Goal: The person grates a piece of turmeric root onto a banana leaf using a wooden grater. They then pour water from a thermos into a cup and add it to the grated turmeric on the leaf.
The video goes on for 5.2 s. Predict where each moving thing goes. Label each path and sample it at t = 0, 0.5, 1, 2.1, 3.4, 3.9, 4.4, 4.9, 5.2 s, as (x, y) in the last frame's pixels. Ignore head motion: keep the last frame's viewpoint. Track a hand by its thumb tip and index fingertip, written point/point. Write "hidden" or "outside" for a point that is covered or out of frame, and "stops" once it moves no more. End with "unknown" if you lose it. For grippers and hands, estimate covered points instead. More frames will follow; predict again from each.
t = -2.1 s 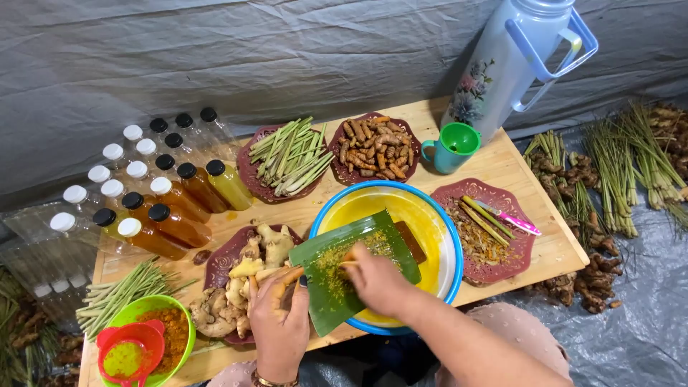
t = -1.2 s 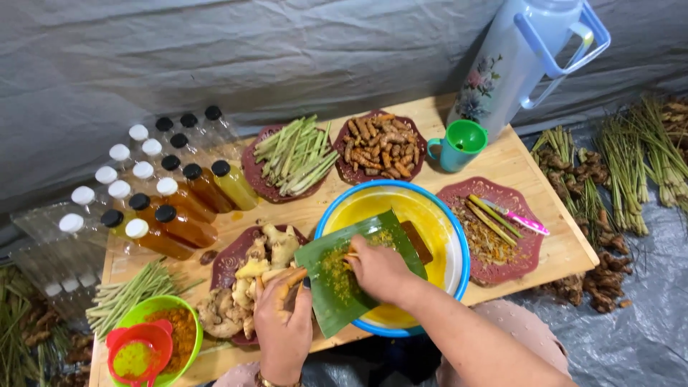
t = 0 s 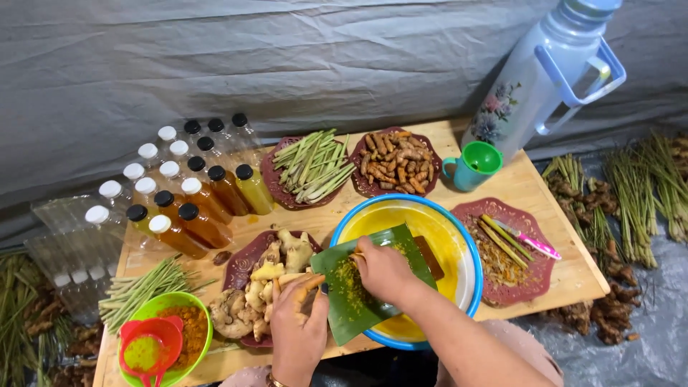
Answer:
small piece of turmeric root: (356, 257) (377, 246) (355, 259) (348, 259) (387, 242) (388, 248) (380, 256) (351, 275) (391, 257)
right hand: (358, 258)/(363, 253) (378, 251)/(382, 246) (355, 266)/(361, 257) (347, 261)/(354, 256) (391, 248)/(394, 234) (391, 246)/(395, 238) (380, 254)/(386, 247) (354, 283)/(359, 278) (395, 259)/(398, 253)

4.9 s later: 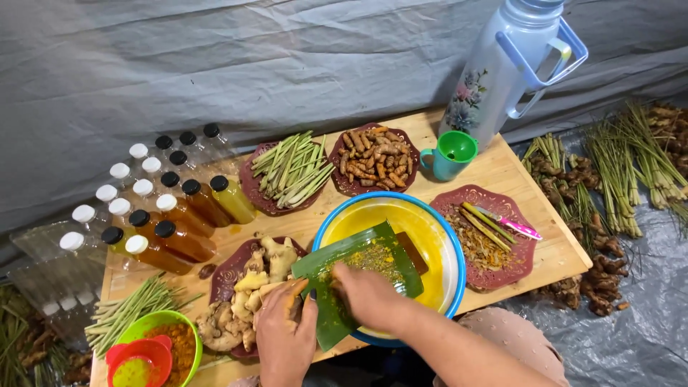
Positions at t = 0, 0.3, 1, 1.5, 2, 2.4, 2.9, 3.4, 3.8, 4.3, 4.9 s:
small piece of turmeric root: (335, 281) (376, 259) (381, 260) (362, 272) (359, 278) (389, 265) (354, 271) (340, 278) (388, 246) (346, 263) (351, 257)
right hand: (340, 289)/(344, 283) (380, 261)/(383, 254) (381, 260)/(387, 258) (361, 278)/(368, 270) (360, 285)/(364, 285) (393, 271)/(397, 262) (353, 274)/(363, 265) (340, 278)/(350, 274) (391, 248)/(396, 241) (348, 264)/(354, 257) (352, 256)/(358, 252)

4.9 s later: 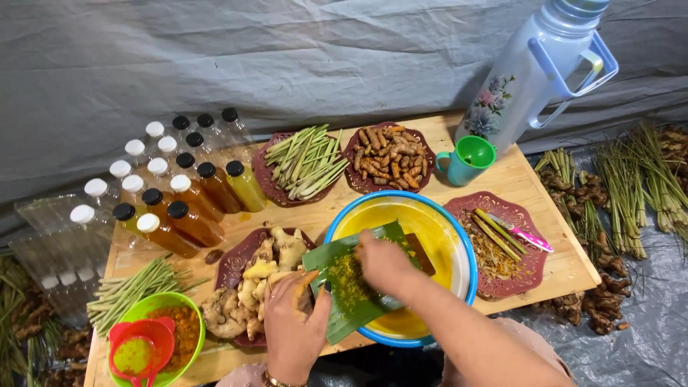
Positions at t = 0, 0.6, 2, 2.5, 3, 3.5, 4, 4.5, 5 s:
small piece of turmeric root: (359, 250) (364, 250) (326, 274) (339, 270) (334, 277) (347, 288) (340, 268) (347, 253) (344, 257)
left hand: (326, 295)/(317, 277) (315, 298)/(314, 275) (318, 296)/(314, 279) (322, 298)/(316, 282) (321, 299)/(317, 283) (306, 294)/(292, 260) (294, 289)/(275, 258) (297, 292)/(281, 258) (295, 297)/(283, 261)
right hand: (361, 250)/(367, 246) (374, 252)/(374, 244) (329, 280)/(334, 273) (344, 276)/(351, 268) (341, 288)/(343, 274) (347, 296)/(356, 287) (341, 273)/(348, 263) (349, 257)/(355, 250) (347, 260)/(355, 254)

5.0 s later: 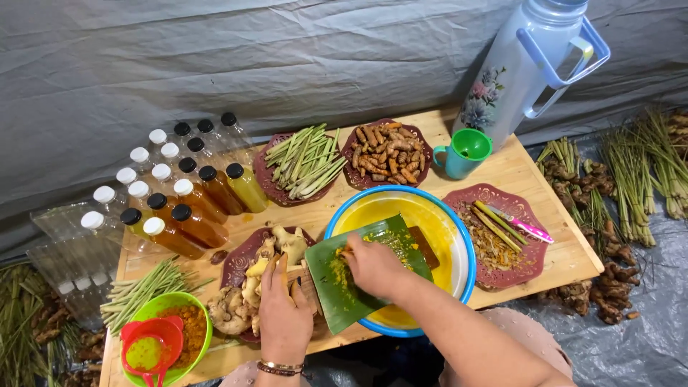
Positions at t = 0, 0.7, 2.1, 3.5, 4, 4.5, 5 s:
small piece of turmeric root: (344, 253) (361, 250) (362, 269) (415, 232) (371, 249) (379, 246) (389, 235)
right hand: (347, 255)/(354, 249) (361, 255)/(367, 250) (361, 275)/(369, 273) (417, 234)/(420, 232) (378, 256)/(375, 245) (384, 249)/(384, 245) (390, 239)/(393, 232)

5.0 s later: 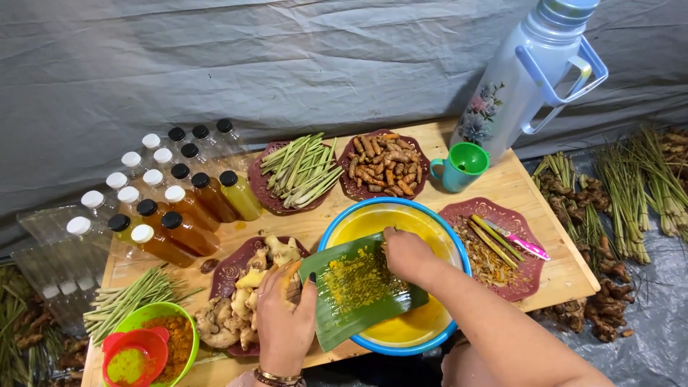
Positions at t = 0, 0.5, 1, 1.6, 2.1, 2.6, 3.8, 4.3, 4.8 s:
small piece of turmeric root: (385, 245) (391, 247) (399, 253) (391, 255) (371, 256) (348, 256) (344, 264) (349, 265) (362, 251)
right hand: (386, 249)/(390, 243) (394, 250)/(396, 240) (401, 255)/(403, 250) (392, 259)/(395, 250) (373, 258)/(375, 254) (356, 259)/(358, 253) (348, 274)/(349, 266) (351, 273)/(354, 266) (361, 258)/(367, 256)

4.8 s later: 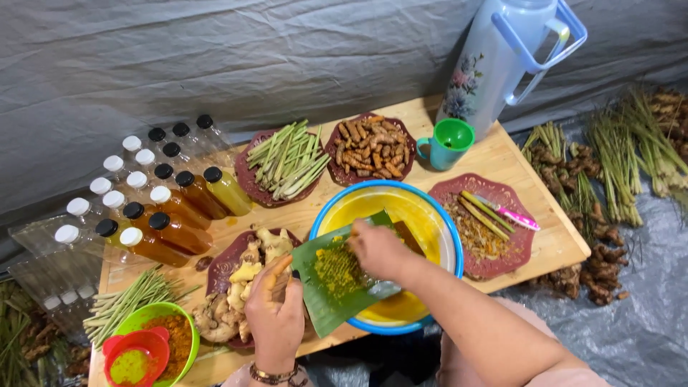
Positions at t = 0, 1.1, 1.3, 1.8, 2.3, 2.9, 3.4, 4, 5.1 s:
small piece of turmeric root: (353, 239) (332, 244) (307, 251) (364, 247) (376, 242) (382, 245) (382, 250) (387, 249) (348, 250)
right hand: (352, 247)/(358, 244) (337, 246)/(333, 243) (320, 256)/(308, 246) (374, 249)/(369, 245) (389, 251)/(387, 244) (383, 251)/(386, 245) (387, 258)/(388, 249) (392, 262)/(393, 252) (352, 257)/(349, 261)

